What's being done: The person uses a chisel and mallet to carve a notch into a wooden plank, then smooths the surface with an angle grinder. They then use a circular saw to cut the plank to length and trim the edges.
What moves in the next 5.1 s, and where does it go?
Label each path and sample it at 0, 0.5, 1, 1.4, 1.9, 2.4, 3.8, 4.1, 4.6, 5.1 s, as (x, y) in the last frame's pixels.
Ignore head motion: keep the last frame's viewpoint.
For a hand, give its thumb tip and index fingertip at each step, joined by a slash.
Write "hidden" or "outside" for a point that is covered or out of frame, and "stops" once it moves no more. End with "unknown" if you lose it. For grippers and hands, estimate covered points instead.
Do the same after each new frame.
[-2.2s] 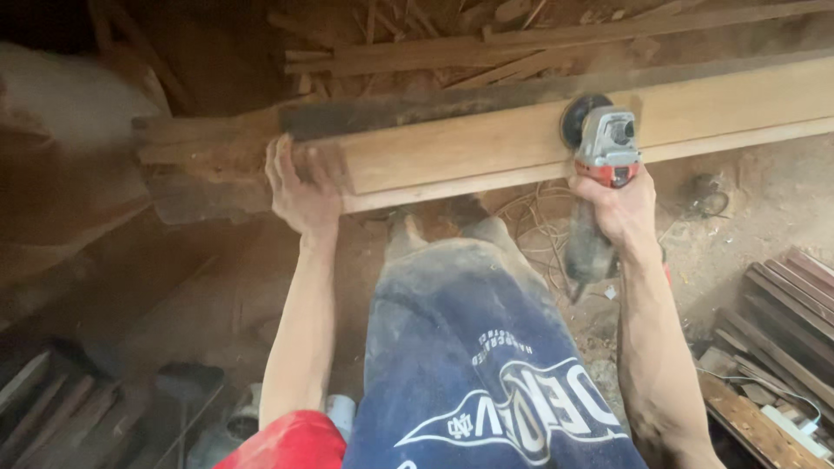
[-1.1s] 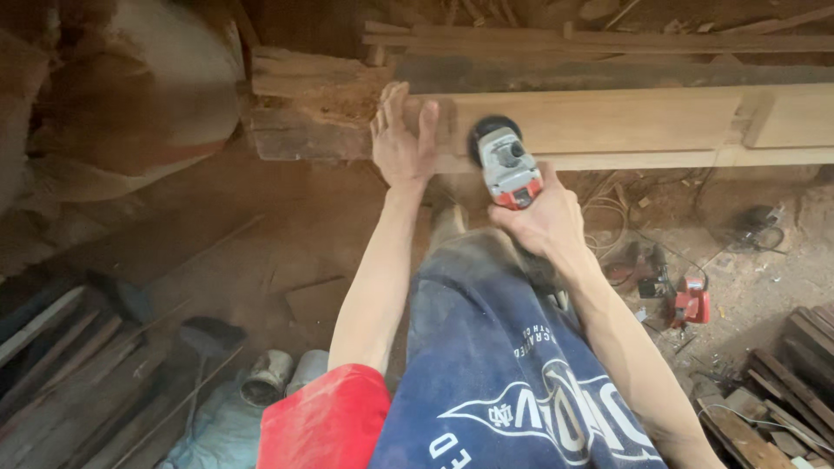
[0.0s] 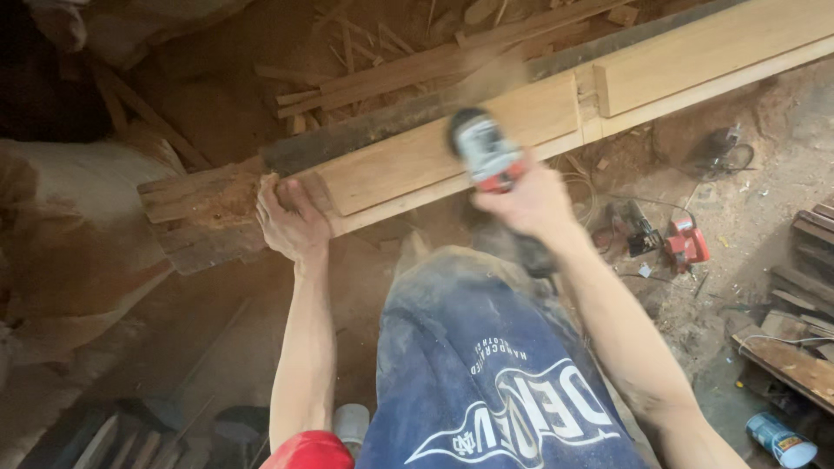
grey and red angle grinder: (495, 172) (481, 182) (564, 228) (637, 262) (638, 333) (657, 330) (631, 256) stops
red and grey circular saw: (628, 234) (628, 234) (628, 234) (628, 234) (628, 234) (628, 234) (628, 234) (628, 234) (632, 232) (688, 264)
left hand: (294, 182)/(273, 175) (294, 181)/(276, 173) (292, 164)/(250, 158) (546, 214)/(547, 197) (602, 254)/(599, 244) (630, 251)/(623, 240) (585, 260)/(579, 254) (567, 241)/(561, 236) (543, 256)/(537, 249) (641, 253)/(666, 231)
right hand: (477, 199)/(510, 162) (465, 205)/(497, 163) (610, 226)/(576, 212) (653, 265)/(628, 247) (645, 330)/(634, 319) (650, 323)/(648, 317) (609, 248)/(618, 245) (586, 205)/(602, 200) (603, 221)/(597, 222) (636, 291)/(620, 267)

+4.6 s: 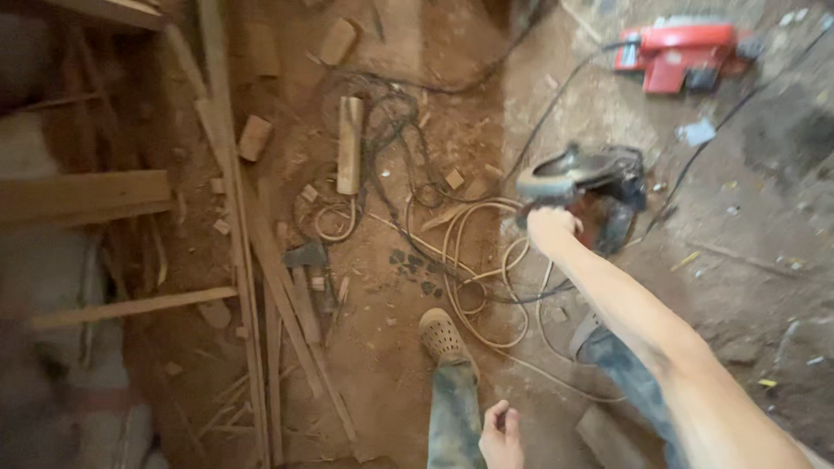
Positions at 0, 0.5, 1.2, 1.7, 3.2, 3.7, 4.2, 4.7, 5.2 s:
red and grey circular saw: (580, 193) outside outside outside outside outside outside outside outside
notched pale wooden plank: outside outside outside outside outside outside outside outside (78, 457)
left hand: (512, 404)/(503, 396) outside outside outside outside outside outside outside outside
right hand: (540, 225)/(541, 227) outside outside outside outside outside outside outside outside

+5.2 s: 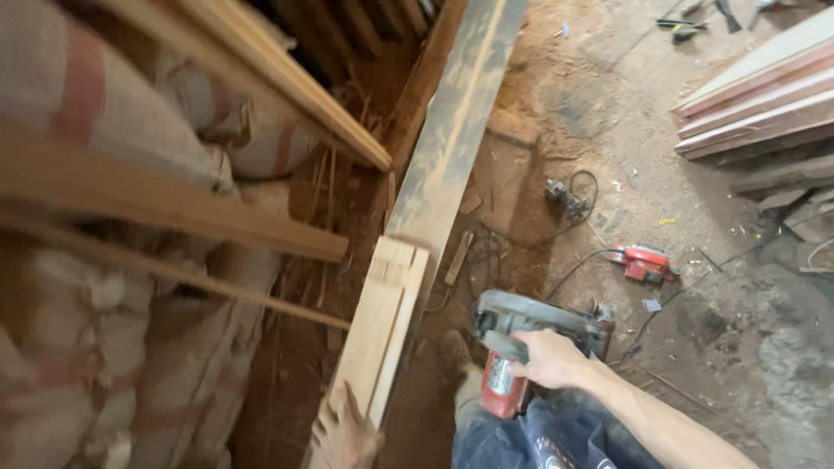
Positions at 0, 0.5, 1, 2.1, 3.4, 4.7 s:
red and grey circular saw: (534, 341) (577, 208) (672, 40) outside outside outside
notched pale wooden plank: (371, 358) (442, 160) outside outside outside outside
left hand: (373, 423)/(336, 382) (454, 202)/(422, 148) (523, 25)/outside outside outside outside
right hand: (509, 373)/(512, 339) (575, 214)/(574, 216) (658, 44)/(657, 54) outside outside outside

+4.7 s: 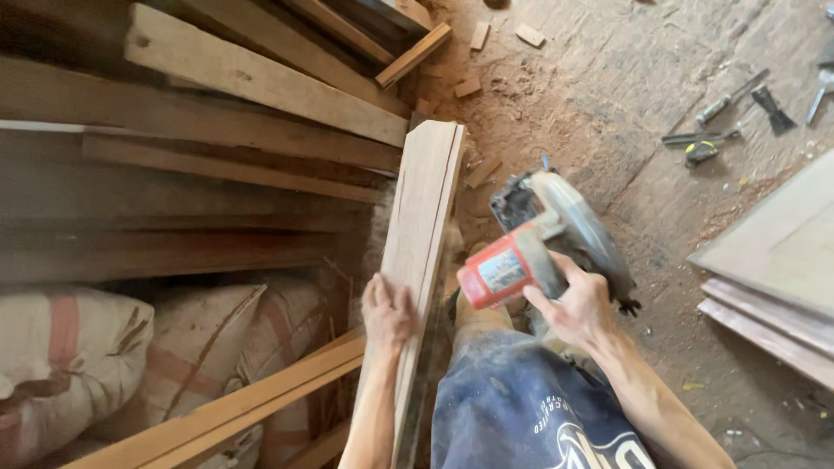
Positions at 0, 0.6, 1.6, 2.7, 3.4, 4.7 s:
red and grey circular saw: (550, 248) (467, 190) (447, 164) (574, 229) (565, 240) (476, 212)
notched pale wooden plank: (407, 274) (395, 328) (404, 291) (252, 333) (412, 339) (385, 343)
left hand: (408, 289)/(374, 271) (433, 292)/(378, 262) (436, 294)/(385, 263) (293, 298)/(223, 294) (353, 381)/(373, 377) (431, 302)/(396, 277)
right hand: (527, 289)/(540, 253) (434, 253)/(441, 220) (409, 212)/(416, 188) (565, 263)/(571, 234) (547, 273)/(555, 239) (432, 268)/(447, 236)

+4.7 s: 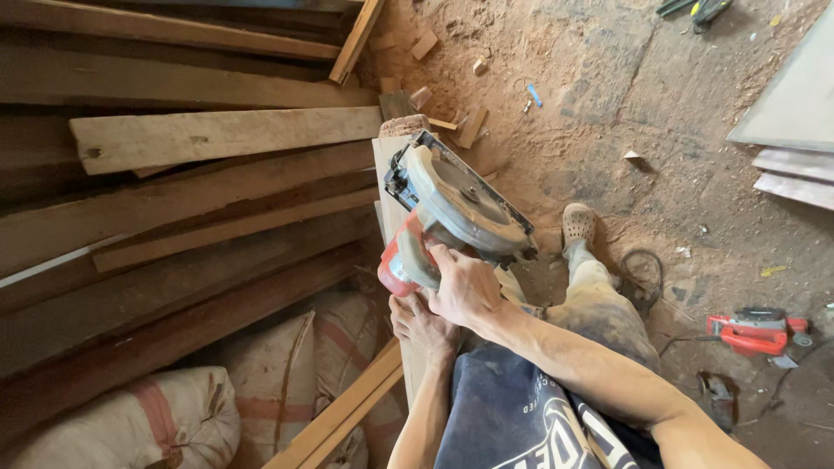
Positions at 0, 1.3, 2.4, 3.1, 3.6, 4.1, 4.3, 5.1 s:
red and grey circular saw: (450, 211) (407, 171) (518, 204) (435, 181) (437, 172) (420, 164) (415, 161) (431, 165)
notched pale wooden plank: (420, 352) (423, 306) (426, 312) (427, 330) (434, 331) (434, 323) (430, 295) (438, 330)
left hand: (452, 297)/(409, 285) (460, 300)/(412, 284) (441, 303)/(395, 291) (453, 263)/(401, 254) (444, 265)/(397, 259) (458, 269)/(397, 257) (459, 269)/(397, 259) (461, 262)/(412, 244)
right hand: (425, 283)/(429, 246) (387, 232)/(385, 201) (520, 245)/(521, 213) (424, 243)/(419, 211) (414, 249)/(408, 207) (407, 236)/(401, 203) (400, 227)/(398, 200) (442, 207)/(435, 168)

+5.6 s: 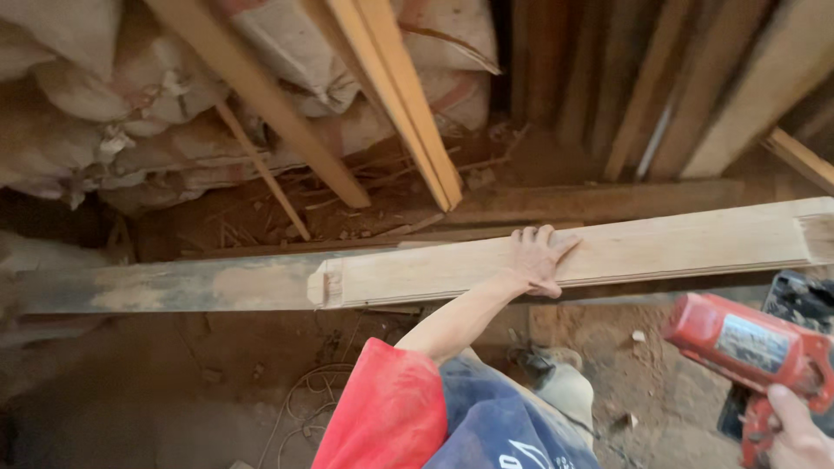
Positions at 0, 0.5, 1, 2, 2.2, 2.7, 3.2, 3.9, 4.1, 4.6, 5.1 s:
red and grey circular saw: (762, 358) (496, 233) (353, 245) (359, 261) (358, 258) (355, 255) (344, 256) stops
notched pale wooden plank: (567, 257) (337, 248) (257, 268) (273, 328) (253, 323) (250, 302) (213, 265) (167, 165) (190, 182) (180, 120) (188, 130)
left hand: (547, 290)/(578, 240) (347, 274)/(341, 226) (274, 295)/(244, 263) (318, 368)/(262, 367) (318, 376)/(262, 379) (299, 373)/(244, 374) (196, 334)/(147, 313) (173, 300)/(144, 282) (194, 334)/(175, 323) (195, 306)/(181, 301) (218, 281)/(199, 263)
right hand: (759, 374)/(799, 384) (489, 272)/(513, 249) (358, 280)/(346, 255) (370, 278)/(361, 262) (372, 277)/(363, 260) (368, 274)/(362, 243) (201, 205)/(209, 170) (140, 188)/(138, 165) (173, 190)/(170, 166) (191, 187)/(206, 185) (238, 256)/(246, 244)

